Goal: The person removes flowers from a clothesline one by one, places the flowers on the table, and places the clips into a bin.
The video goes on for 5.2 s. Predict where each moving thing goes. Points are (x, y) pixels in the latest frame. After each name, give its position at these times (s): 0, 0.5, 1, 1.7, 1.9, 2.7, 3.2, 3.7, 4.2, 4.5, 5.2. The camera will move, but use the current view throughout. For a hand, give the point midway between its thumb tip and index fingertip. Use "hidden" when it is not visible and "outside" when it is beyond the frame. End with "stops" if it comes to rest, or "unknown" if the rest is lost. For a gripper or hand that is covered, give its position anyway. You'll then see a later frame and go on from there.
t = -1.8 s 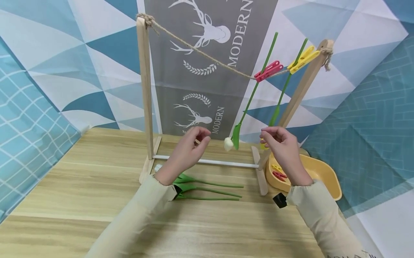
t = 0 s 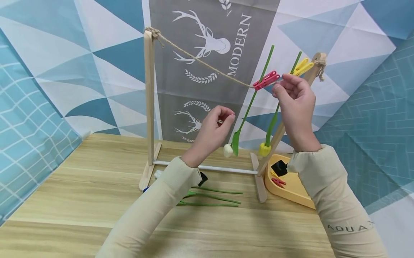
cream-white tulip: (245, 118) (245, 118) (247, 116) (250, 118) (250, 118) (247, 117) (245, 117) (239, 117) (229, 120) (224, 126) (208, 152)
red clothespin: (266, 80) (266, 80) (266, 80) (266, 82) (267, 83) (268, 85) (270, 86) (272, 81) (284, 73) (286, 81) (284, 118)
left hand: (231, 116) (242, 107) (245, 104) (253, 105) (254, 106) (255, 108) (256, 108) (249, 109) (238, 117) (235, 128) (220, 156)
right hand: (277, 77) (274, 71) (271, 70) (273, 70) (270, 72) (270, 77) (274, 79) (278, 75) (295, 67) (297, 75) (290, 116)

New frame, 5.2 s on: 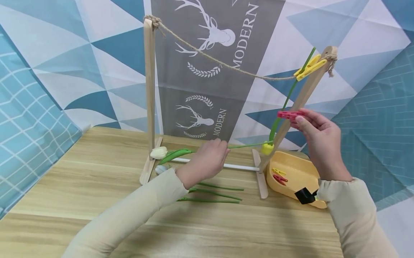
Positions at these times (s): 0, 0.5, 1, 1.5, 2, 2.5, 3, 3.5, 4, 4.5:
cream-white tulip: (210, 149) (200, 162) (192, 173) (189, 179) (186, 185) (184, 192) (182, 195) (182, 198) (181, 200) (182, 203)
red clothespin: (290, 115) (284, 136) (284, 150) (284, 156) (286, 161) (288, 166) (291, 169) (290, 168) (288, 167) (286, 168)
left hand: (223, 153) (216, 168) (207, 177) (203, 185) (200, 192) (198, 196) (196, 202) (195, 205) (194, 207) (194, 210)
right hand: (297, 113) (289, 135) (289, 147) (290, 154) (290, 160) (292, 164) (295, 168) (293, 169) (290, 167) (288, 169)

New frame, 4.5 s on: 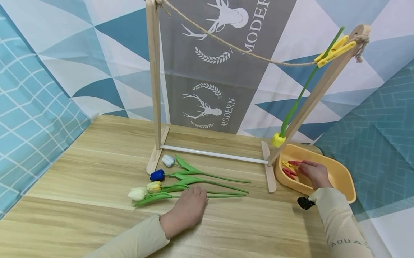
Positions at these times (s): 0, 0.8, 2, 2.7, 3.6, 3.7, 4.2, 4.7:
cream-white tulip: (188, 196) (190, 198) (193, 201) (193, 201) (192, 203) stops
left hand: (200, 203) (203, 205) (205, 210) (205, 209) (202, 207) stops

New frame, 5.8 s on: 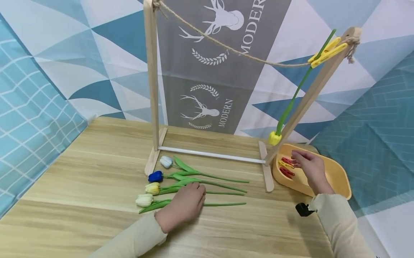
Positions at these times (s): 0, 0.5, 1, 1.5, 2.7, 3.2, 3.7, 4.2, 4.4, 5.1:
left hand: (200, 199) (203, 182) (213, 158) (230, 136) (267, 98) (283, 89) (292, 78) (301, 72) (305, 72) (307, 75)
right hand: (292, 151) (290, 148) (294, 134) (300, 120) (342, 57) (343, 41) (333, 40) stops

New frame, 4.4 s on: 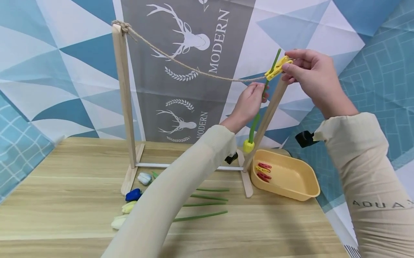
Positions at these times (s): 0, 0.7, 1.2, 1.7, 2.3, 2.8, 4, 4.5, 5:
bright yellow tulip: (260, 105) (259, 107) (260, 109) (255, 109) (252, 111) (244, 115) (211, 138) (201, 147) (194, 152)
yellow clothespin: (278, 68) (279, 68) (280, 70) (281, 71) (280, 72) (285, 71) (289, 92) (287, 106) (283, 115)
left hand: (264, 85) (266, 88) (267, 91) (268, 89) (264, 93) (257, 102) (230, 140) (222, 149) (213, 156)
right hand: (281, 59) (281, 59) (284, 64) (286, 65) (288, 67) (295, 65) (297, 89) (293, 104) (288, 114)

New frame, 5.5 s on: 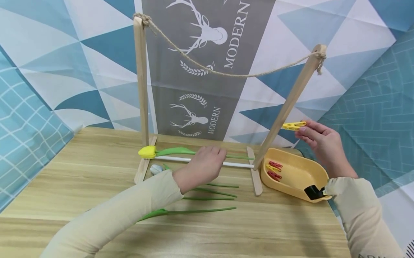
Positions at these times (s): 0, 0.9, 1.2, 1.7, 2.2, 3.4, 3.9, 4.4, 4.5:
bright yellow tulip: (197, 153) (186, 172) (180, 180) (173, 191) (169, 199) (167, 214) (168, 220) stops
yellow clothespin: (293, 125) (292, 146) (291, 151) (290, 157) (289, 162) (289, 169) stops
left hand: (216, 160) (203, 177) (198, 184) (191, 196) (188, 203) (188, 222) (190, 227) stops
right hand: (298, 125) (296, 145) (296, 152) (294, 158) (293, 164) (295, 170) stops

